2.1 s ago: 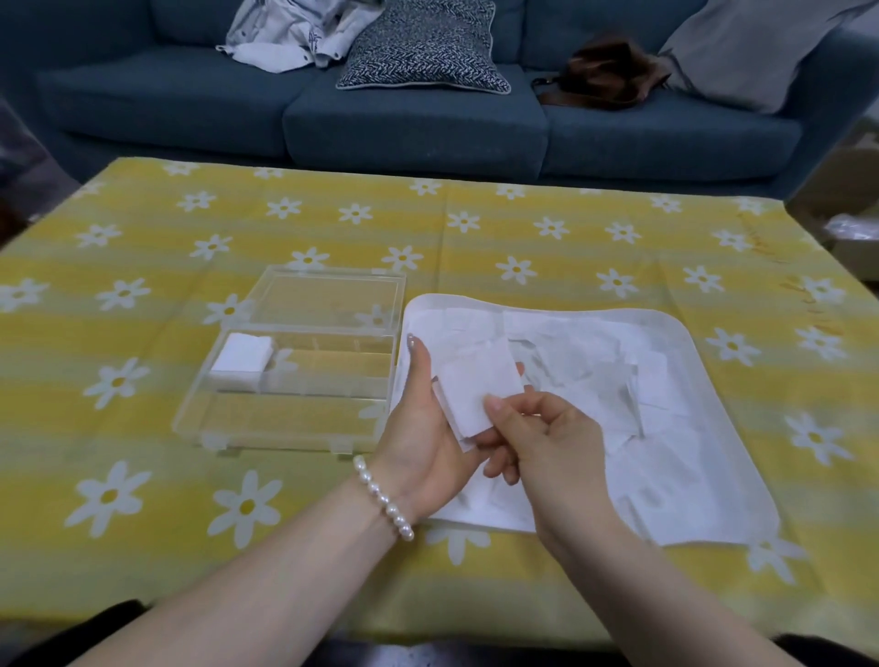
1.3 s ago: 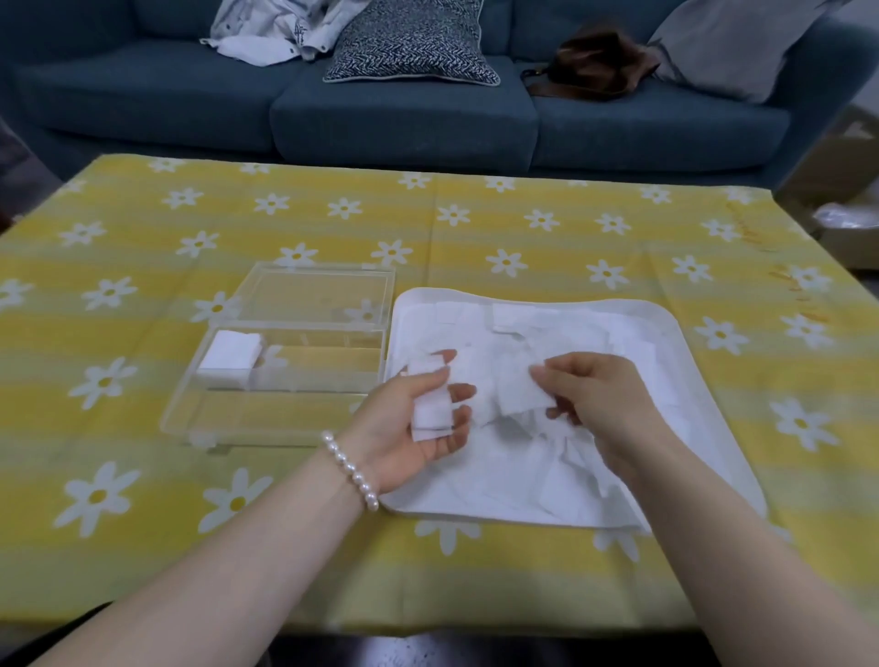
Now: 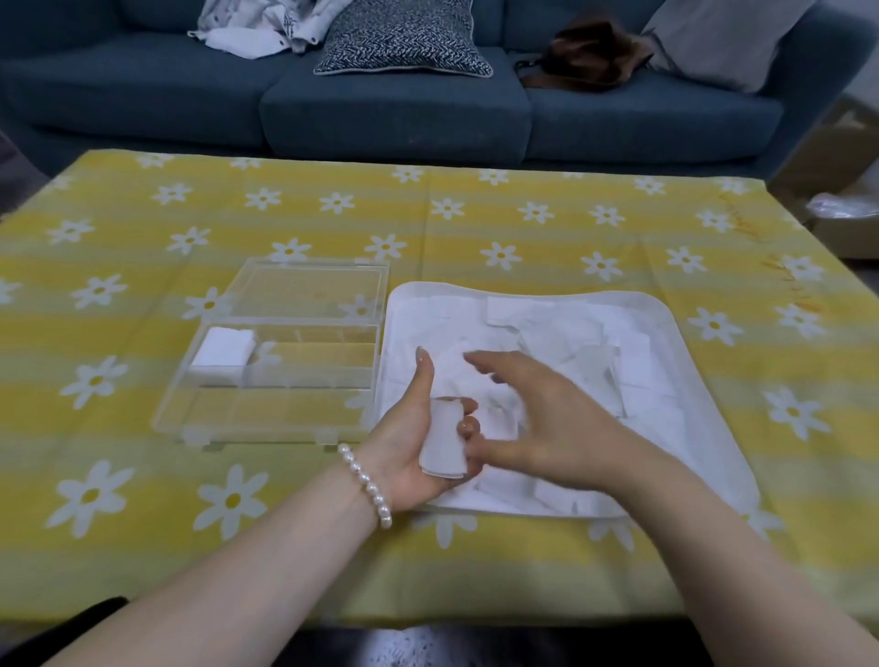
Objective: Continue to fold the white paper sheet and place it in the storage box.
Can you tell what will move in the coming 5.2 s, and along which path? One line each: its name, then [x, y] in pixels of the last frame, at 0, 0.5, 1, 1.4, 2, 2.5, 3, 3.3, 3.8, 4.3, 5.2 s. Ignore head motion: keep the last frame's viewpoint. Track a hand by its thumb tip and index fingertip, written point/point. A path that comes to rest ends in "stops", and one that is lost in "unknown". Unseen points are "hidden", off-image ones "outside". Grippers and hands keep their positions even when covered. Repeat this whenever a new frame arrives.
stack of white paper sheets: [444, 437] [443, 423] [441, 426] [442, 417] [399, 390] [389, 383] [392, 391] [401, 401] [419, 424] [394, 385] [436, 435]
white paper sheet: hidden [557, 381] [553, 374] [483, 380] hidden hidden hidden hidden hidden hidden hidden
white paper sheet: hidden hidden hidden hidden hidden hidden hidden [479, 385] [466, 393] [488, 364] [454, 401]
left hand: [426, 341]/[479, 408] [421, 343]/[472, 385] [427, 347]/[472, 387] [415, 335]/[484, 365] [423, 342]/[422, 341] [412, 347]/[417, 336] [418, 355]/[424, 348] [429, 361]/[431, 365] [458, 403]/[444, 382] [410, 329]/[412, 336] [427, 336]/[495, 378]
right hand: [457, 442]/[456, 348] [591, 416]/[594, 405] [594, 384]/[579, 387] [482, 385]/[510, 379] [532, 362]/[533, 365] [466, 485]/[434, 436] [465, 422]/[445, 389] [493, 366]/[481, 354] [479, 367]/[462, 363] [506, 350]/[504, 350] [465, 375]/[463, 380]

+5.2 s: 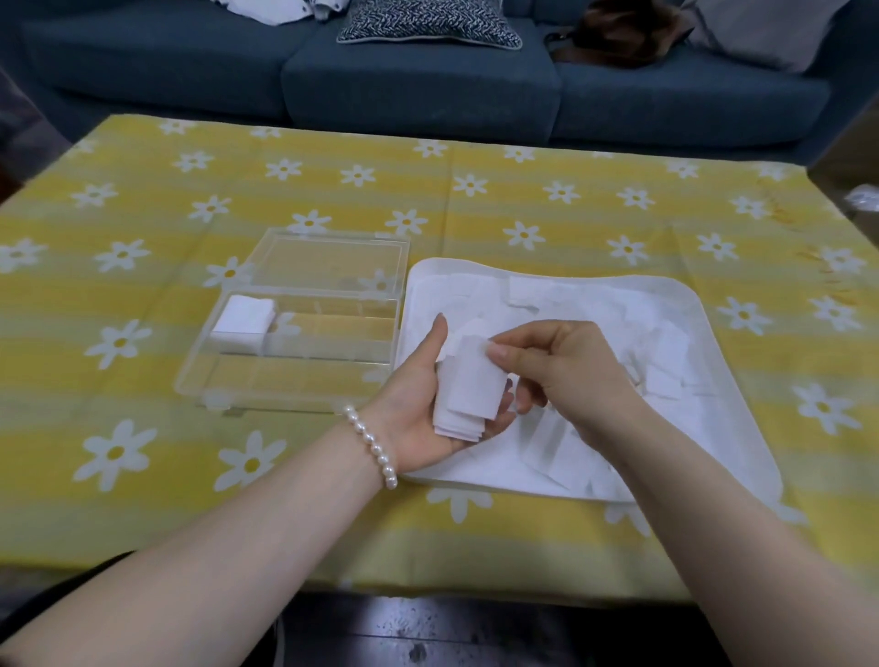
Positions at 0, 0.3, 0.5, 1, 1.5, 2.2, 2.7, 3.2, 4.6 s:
stack of white paper sheets: [456, 410] [463, 404] [422, 360] [419, 362] [444, 375] [454, 407] [447, 401] [465, 402] [475, 406]
white paper sheet: hidden hidden hidden hidden hidden hidden [544, 428] [472, 377] hidden
left hand: [451, 311]/[519, 356] [452, 301]/[533, 359] [394, 275]/[455, 323] [414, 286]/[447, 321] [428, 286]/[487, 319] [484, 368]/[494, 359] [475, 361]/[485, 353] [465, 312]/[515, 341] [496, 332]/[539, 358]
right hand: [488, 351]/[487, 356] [472, 353]/[479, 362] [514, 342]/[518, 347] [475, 451]/[487, 436] [480, 364]/[485, 354] [570, 420]/[517, 402] [535, 417]/[549, 405] [467, 366]/[485, 339] [462, 449]/[455, 325]

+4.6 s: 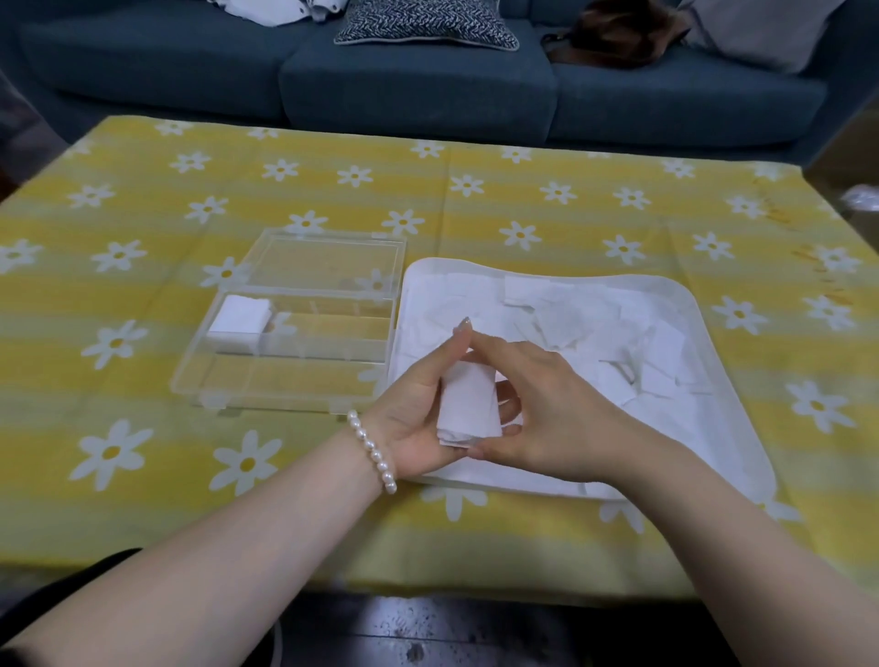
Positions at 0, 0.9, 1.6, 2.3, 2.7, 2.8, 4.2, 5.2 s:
stack of white paper sheets: [468, 404] [468, 416] [485, 396] [496, 428] [502, 434] [501, 433] [490, 398] [501, 393]
left hand: [489, 331]/[532, 357] [461, 314]/[530, 375] [472, 339]/[533, 370] [455, 333]/[552, 405] [462, 332]/[566, 413] [468, 333]/[564, 413] [487, 338]/[547, 377] [512, 438]/[540, 419]
right hand: [456, 447]/[449, 324] [446, 453]/[436, 323] [451, 450]/[463, 307] [468, 362]/[510, 356] [476, 368]/[513, 360] [473, 357]/[515, 358] [466, 427]/[463, 307] [474, 430]/[467, 290]

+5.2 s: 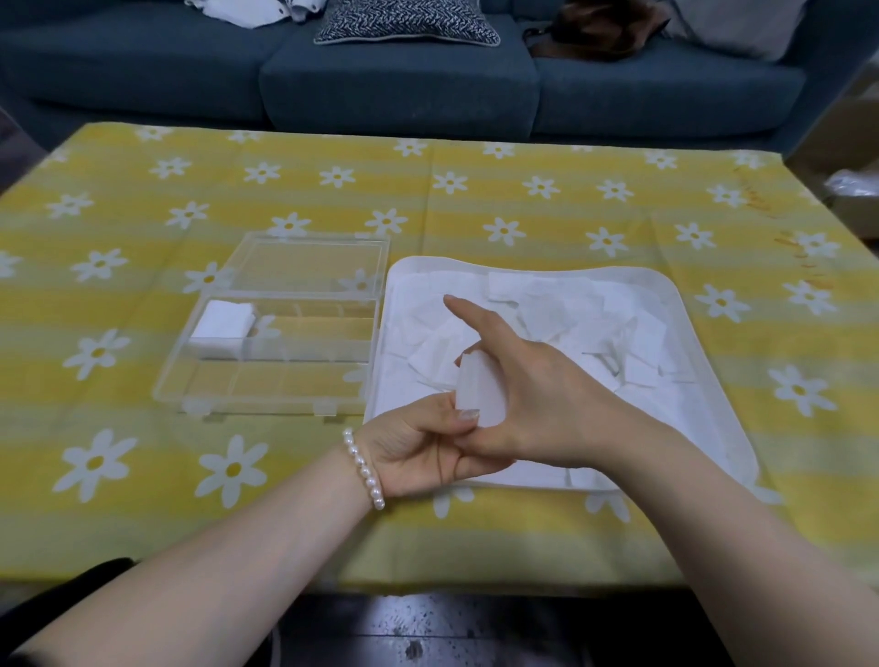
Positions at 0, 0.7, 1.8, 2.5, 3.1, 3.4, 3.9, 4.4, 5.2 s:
stack of white paper sheets: [481, 389] [472, 410] [461, 430] [473, 418] [435, 355] [413, 354] [403, 352] [476, 369] [469, 361]
left hand: [490, 434]/[521, 414] [480, 354]/[543, 383] [490, 381]/[534, 397] [476, 345]/[522, 395] [443, 356]/[450, 350] [420, 349]/[394, 314] [413, 347]/[410, 337] [473, 393]/[468, 355] [464, 372]/[456, 339]
right hand: [456, 426]/[444, 288] [459, 442]/[429, 311] [437, 450]/[446, 389] [481, 398]/[483, 397] [509, 318]/[504, 322] [464, 364]/[489, 334] [481, 345]/[490, 336] [475, 356]/[492, 320] [469, 342]/[494, 314]

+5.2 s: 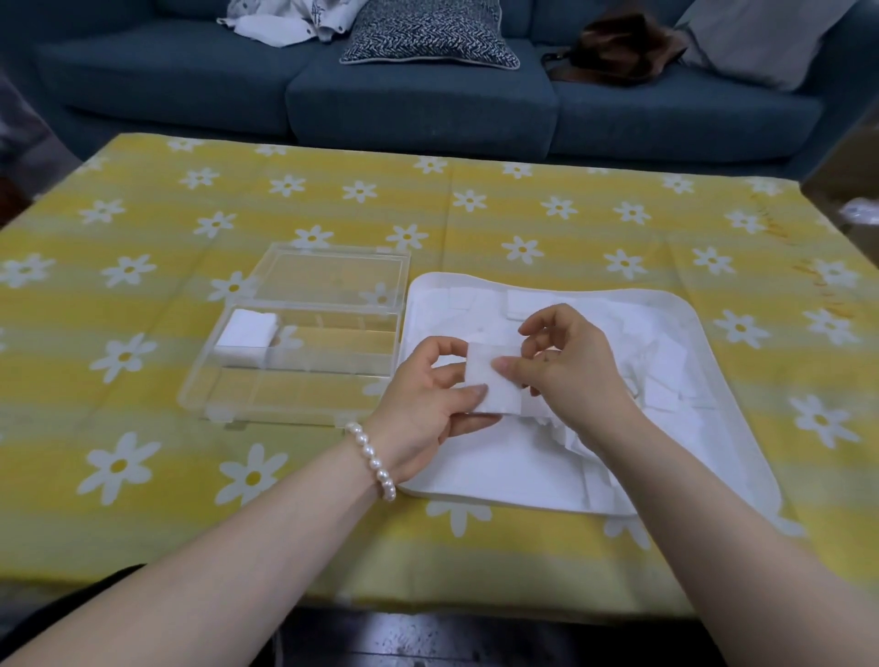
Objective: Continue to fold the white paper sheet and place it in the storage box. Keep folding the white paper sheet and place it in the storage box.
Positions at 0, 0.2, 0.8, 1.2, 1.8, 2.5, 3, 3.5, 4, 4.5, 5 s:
stack of white paper sheets: [493, 380] [477, 366] [306, 294] [285, 331] [283, 336] [291, 339] stops
thin stack of white paper sheets: hidden hidden hidden hidden hidden hidden [500, 389] [477, 354] [476, 439] [401, 365] [394, 371]
left hand: [486, 390]/[480, 357] [468, 378]/[456, 328] [249, 322]/[273, 308] [211, 338]/[244, 321] [233, 326]/[257, 305] [466, 400]/[487, 384] [469, 384]/[486, 377] [460, 350]/[465, 351] [519, 385]/[541, 429] [409, 313]/[420, 332] [401, 325]/[413, 337]
right hand: [492, 360]/[518, 334] [484, 354]/[503, 339] [323, 306]/[346, 288] [300, 330]/[311, 328] [311, 311]/[327, 316] [581, 404]/[574, 396] [528, 402]/[532, 408] [548, 345]/[556, 354] [492, 412]/[488, 412] [491, 431]/[492, 390] [508, 389]/[519, 398]

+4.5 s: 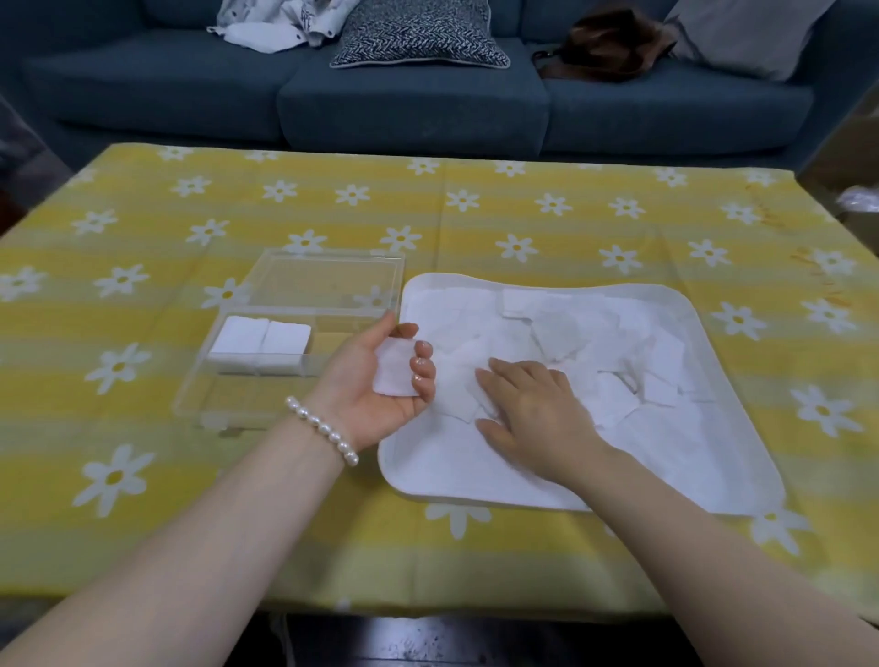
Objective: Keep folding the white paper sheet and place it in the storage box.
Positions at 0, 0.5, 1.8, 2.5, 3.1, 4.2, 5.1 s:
thin stack of white paper sheets: [396, 367] [389, 373] [407, 390] [411, 393] [447, 421] [398, 372] [400, 366]
white paper sheet: hidden hidden [510, 411] [514, 416] [453, 412] hidden hidden
white paper sheet: hidden hidden hidden hidden hidden [492, 340] [521, 344]
left hand: [403, 315]/[413, 333] [395, 327]/[407, 338] [413, 343]/[428, 357] [420, 348]/[435, 362] [468, 343]/[504, 389] [399, 316]/[418, 335] [372, 302]/[421, 318]
right hand: [489, 431]/[490, 389] [506, 388]/[517, 396] [501, 424]/[512, 393] [523, 394]/[548, 411] [459, 400]/[472, 393] [476, 341]/[480, 335] [515, 348]/[533, 340]

